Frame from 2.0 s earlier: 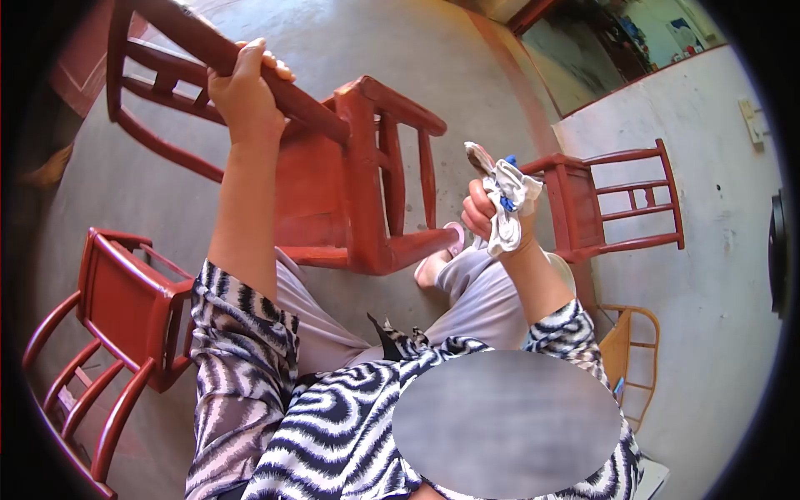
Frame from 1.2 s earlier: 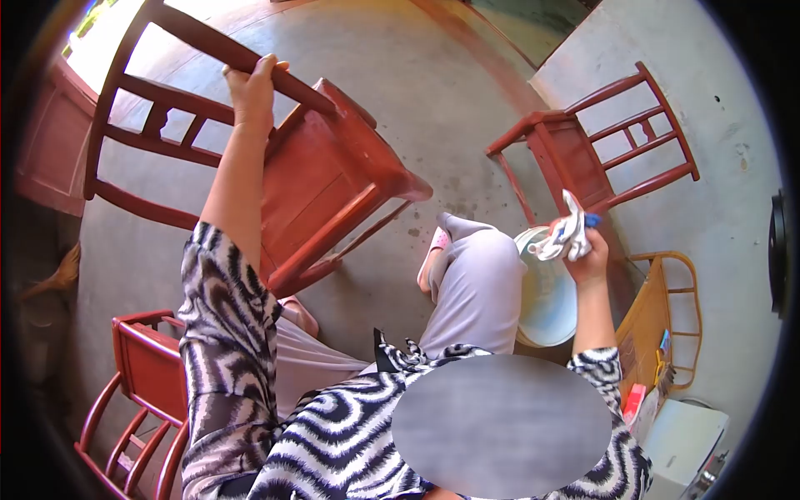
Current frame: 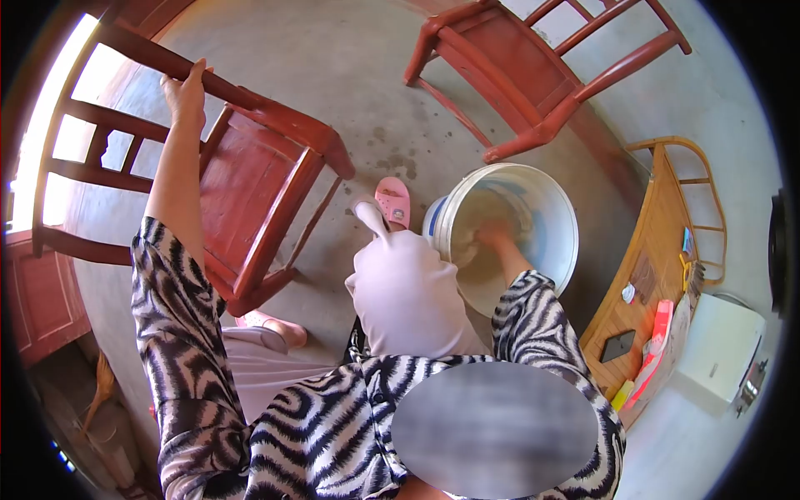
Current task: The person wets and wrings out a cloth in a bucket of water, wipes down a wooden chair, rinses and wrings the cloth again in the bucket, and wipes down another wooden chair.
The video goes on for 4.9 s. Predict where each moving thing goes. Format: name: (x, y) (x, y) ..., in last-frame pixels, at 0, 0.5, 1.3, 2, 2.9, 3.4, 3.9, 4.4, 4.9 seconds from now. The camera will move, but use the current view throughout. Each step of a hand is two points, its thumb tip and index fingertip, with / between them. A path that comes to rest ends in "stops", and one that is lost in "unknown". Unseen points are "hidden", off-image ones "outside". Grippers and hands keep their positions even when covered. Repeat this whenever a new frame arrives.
white cloth with blue patch: (470, 245) (460, 234) (462, 234) hidden (458, 250) (448, 258) (439, 264) (460, 236) (473, 214)
left hand: (205, 59)/(187, 63) (205, 58)/(185, 63) (536, 199)/(529, 178) (529, 199)/(526, 190) (497, 170)/(498, 165) (495, 172)/(498, 168) (483, 185)/(488, 183) (467, 189)/(473, 184) (455, 178)/(460, 197)
right hand: (485, 229)/(486, 220) (476, 218)/(475, 218) (419, 217)/(420, 220) (405, 206)/(408, 213) (485, 208)/(474, 218) (464, 222)/(468, 217) (447, 227)/(448, 225) (465, 211)/(459, 211) (491, 182)/(484, 196)

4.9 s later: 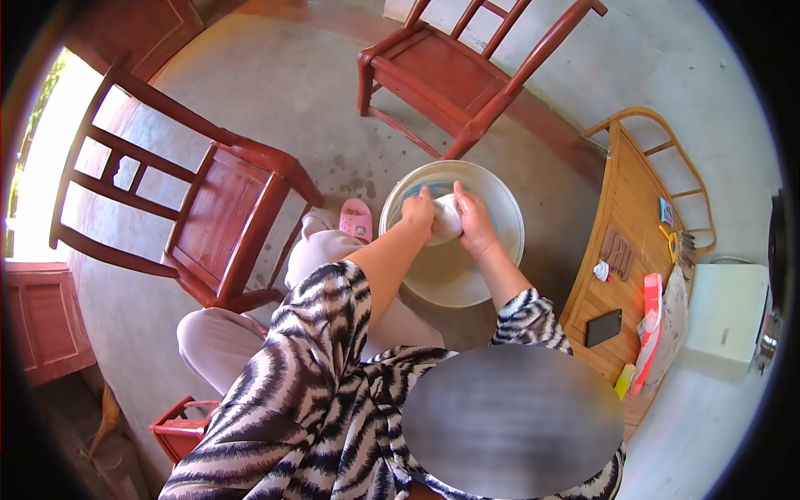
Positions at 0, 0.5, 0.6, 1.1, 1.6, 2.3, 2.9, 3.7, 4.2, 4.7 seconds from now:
white cloth with blue patch: (445, 217) (432, 222) (441, 224) (439, 216) (434, 231) (441, 220) (432, 240) (437, 197) (443, 195) (444, 195)
left hand: (425, 185)/(432, 203) (420, 180)/(433, 197) (430, 183)/(443, 197) (434, 188)/(437, 204) (434, 187)/(444, 202) (413, 183)/(426, 197) (422, 188)/(426, 192) (418, 192)/(423, 186) (417, 178)/(433, 183) (425, 171)/(443, 184)
right hand: (457, 186)/(451, 200) (429, 190)/(435, 204) (438, 182)/(442, 196) (438, 183)/(445, 199) (430, 185)/(437, 200) (453, 189)/(441, 199) (434, 236)/(437, 234) (445, 187)/(442, 192) (445, 175)/(445, 189) (434, 170)/(445, 180)

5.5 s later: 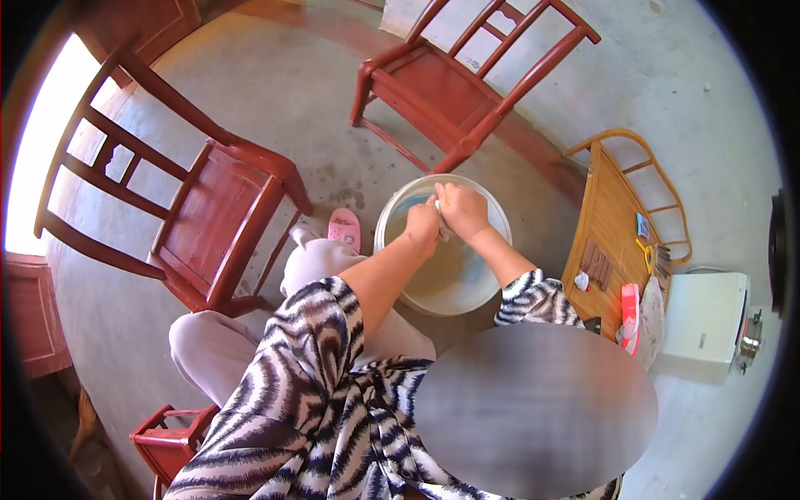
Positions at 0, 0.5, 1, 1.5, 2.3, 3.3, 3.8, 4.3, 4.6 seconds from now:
white cloth with blue patch: (441, 215) (435, 215) (449, 210) (452, 202) (447, 209) (436, 229) (430, 244) (457, 217) (457, 217)
left hand: (435, 192)/(446, 208) (429, 193)/(443, 205) (422, 186)/(436, 206) (426, 182)/(436, 193) (438, 187)/(450, 197) (417, 207)/(412, 202) (421, 199)/(424, 199) (418, 209)/(422, 215) (436, 214)/(440, 203)
right hand: (437, 186)/(447, 200) (434, 196)/(443, 208) (464, 182)/(452, 192) (460, 181)/(459, 195) (443, 186)/(451, 197) (435, 216)/(439, 226) (427, 244)/(428, 237) (477, 198)/(465, 201) (480, 192)/(472, 196)

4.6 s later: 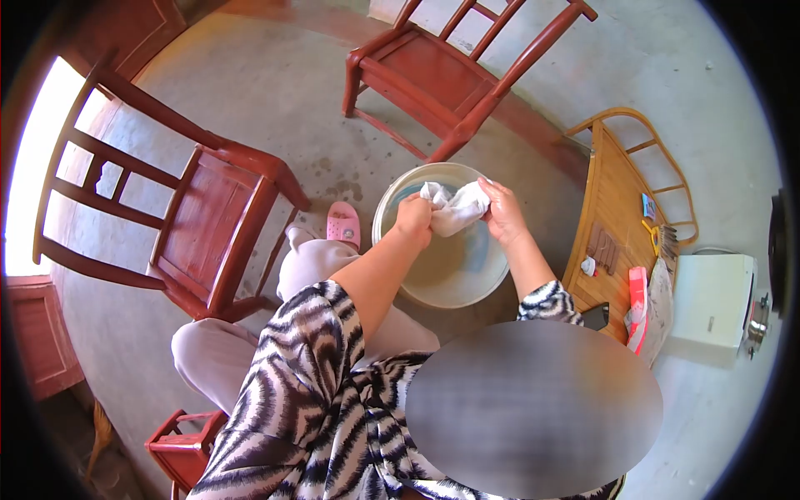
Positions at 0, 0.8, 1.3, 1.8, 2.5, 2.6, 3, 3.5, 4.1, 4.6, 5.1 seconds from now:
white cloth with blue patch: (455, 206) (439, 224) (432, 200) (443, 199) (454, 206) (449, 200) (450, 203) (428, 175) (187, 267) (169, 353) (170, 357)
left hand: (433, 204)/(437, 192) (435, 187)/(445, 195) (429, 193)/(437, 190) (435, 195)/(446, 199) (440, 183)/(427, 184) (447, 186)/(431, 182) (437, 186)/(445, 183) (426, 163)/(427, 170) (189, 278)/(203, 268) (173, 357)/(167, 348) (168, 359)/(166, 352)
right hand: (478, 180)/(470, 184) (430, 195)/(437, 204) (431, 183)/(436, 203) (447, 178)/(450, 197) (451, 190)/(443, 184) (451, 187)/(440, 188) (449, 180)/(437, 190) (440, 155)/(431, 160) (167, 244)/(169, 248) (135, 290)/(136, 254) (116, 282)/(125, 274)

